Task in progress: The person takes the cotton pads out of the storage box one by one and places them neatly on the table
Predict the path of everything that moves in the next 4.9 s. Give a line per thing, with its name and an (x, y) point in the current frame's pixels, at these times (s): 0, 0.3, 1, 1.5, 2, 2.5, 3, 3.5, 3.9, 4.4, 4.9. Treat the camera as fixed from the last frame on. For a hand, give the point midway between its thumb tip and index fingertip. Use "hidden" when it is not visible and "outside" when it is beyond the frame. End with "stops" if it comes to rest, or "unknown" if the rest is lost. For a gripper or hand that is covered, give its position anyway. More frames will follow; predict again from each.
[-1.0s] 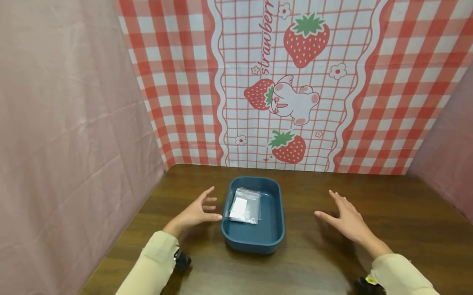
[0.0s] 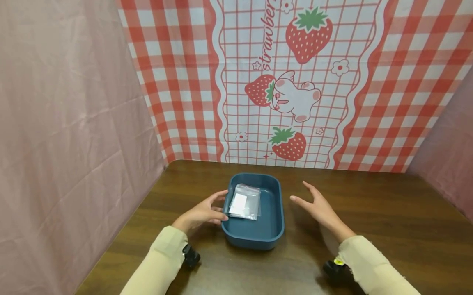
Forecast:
cotton pad in clear zip bag: (245, 201) (245, 201) (245, 201) (245, 201) (245, 201) (245, 201) (245, 201) (246, 200) (247, 197) (250, 191) (258, 186)
right hand: (302, 188) (296, 184) (282, 175) (271, 169) (264, 165) (249, 177) (245, 195) (246, 201) (248, 198) (251, 193) (260, 187)

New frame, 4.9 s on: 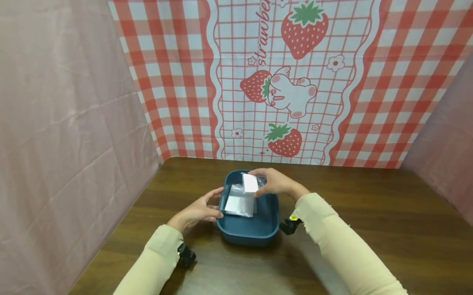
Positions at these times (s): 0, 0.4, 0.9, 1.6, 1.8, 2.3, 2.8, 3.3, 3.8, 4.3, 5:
cotton pad in clear zip bag: (253, 183) (267, 181) (286, 183) (298, 195) (299, 198) (299, 204) stops
right hand: (256, 184) (268, 183) (286, 184) (298, 196) (299, 200) (299, 206) (299, 208) (302, 206) (299, 197) (292, 188) (274, 181)

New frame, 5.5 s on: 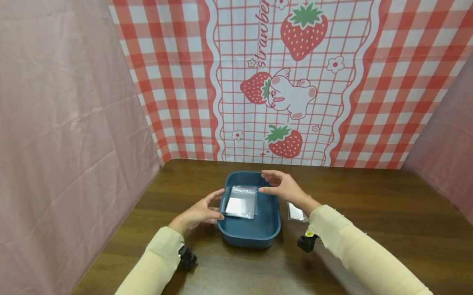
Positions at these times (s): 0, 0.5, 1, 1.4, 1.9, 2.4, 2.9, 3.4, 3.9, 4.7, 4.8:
right hand: (265, 180) (253, 179) (246, 175) (242, 174) (239, 180) (235, 193) (236, 203) (237, 202) (238, 194) (241, 193) (243, 194)

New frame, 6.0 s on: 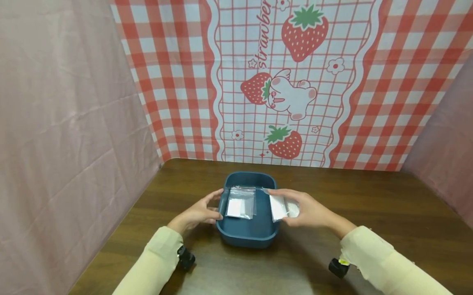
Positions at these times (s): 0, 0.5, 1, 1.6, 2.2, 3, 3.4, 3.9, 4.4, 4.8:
cotton pad in clear zip bag: (282, 206) (307, 210) (327, 210) (330, 210) stops
right hand: (279, 205) (304, 210) (323, 209) (328, 211) (326, 213) (321, 203) (316, 198) (304, 192) (287, 189) (275, 181)

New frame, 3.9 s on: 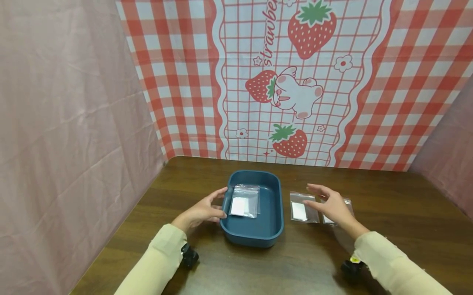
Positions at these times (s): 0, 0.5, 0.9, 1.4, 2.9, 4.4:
cotton pad in clear zip bag: (245, 202) (245, 202) (245, 202) (245, 202) (245, 202) (248, 190)
right hand: (309, 192) (291, 188) (280, 181) (267, 171) (240, 198) (247, 190)

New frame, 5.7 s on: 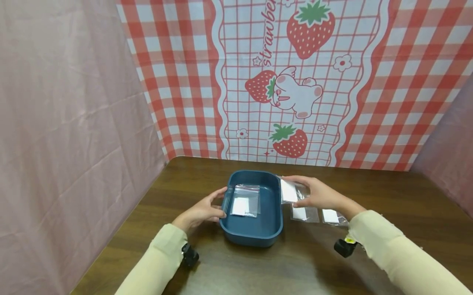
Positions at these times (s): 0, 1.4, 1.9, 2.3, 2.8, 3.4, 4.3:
cotton pad in clear zip bag: (293, 191) (357, 212) (372, 215) stops
right hand: (290, 191) (353, 211) (368, 214) (369, 217) (369, 216) (365, 211) (335, 205)

